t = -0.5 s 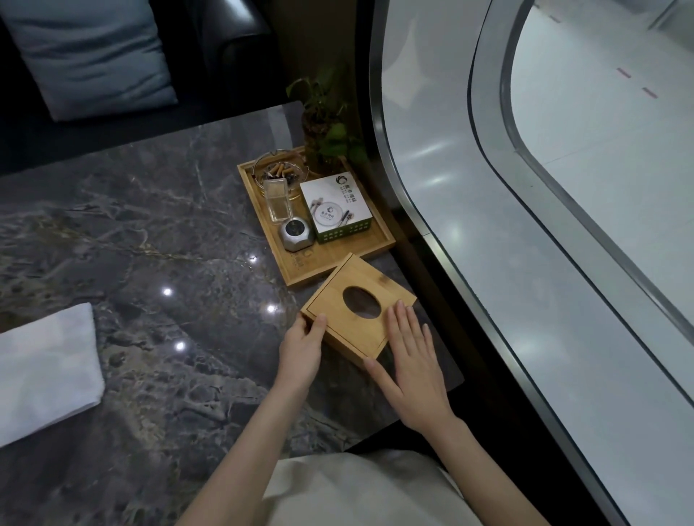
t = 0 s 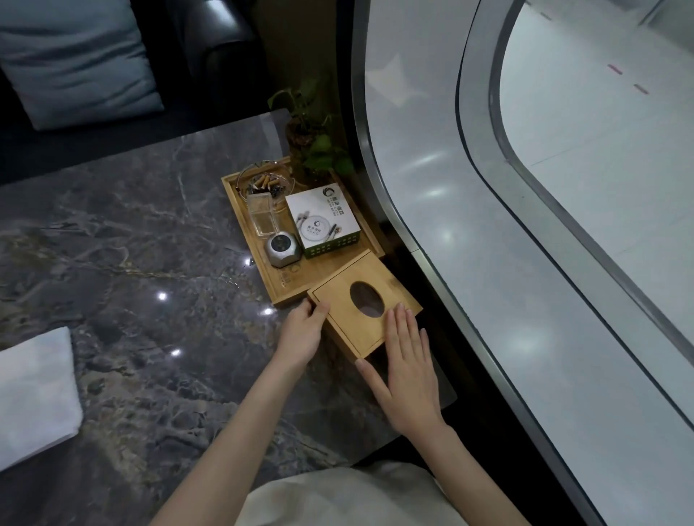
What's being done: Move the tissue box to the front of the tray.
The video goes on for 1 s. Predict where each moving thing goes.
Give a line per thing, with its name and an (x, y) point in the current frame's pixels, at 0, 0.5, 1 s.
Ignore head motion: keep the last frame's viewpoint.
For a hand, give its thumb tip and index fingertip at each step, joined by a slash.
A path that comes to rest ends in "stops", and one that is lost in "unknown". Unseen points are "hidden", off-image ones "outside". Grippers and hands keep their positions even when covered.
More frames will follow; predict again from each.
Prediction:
wooden tissue box with oval opening: (365, 304) (373, 292) (372, 292)
left hand: (326, 298)/(329, 295) (335, 277)/(345, 278) (334, 272)/(342, 289)
right hand: (357, 356)/(391, 306) (356, 338)/(399, 300) (377, 303)/(388, 285)

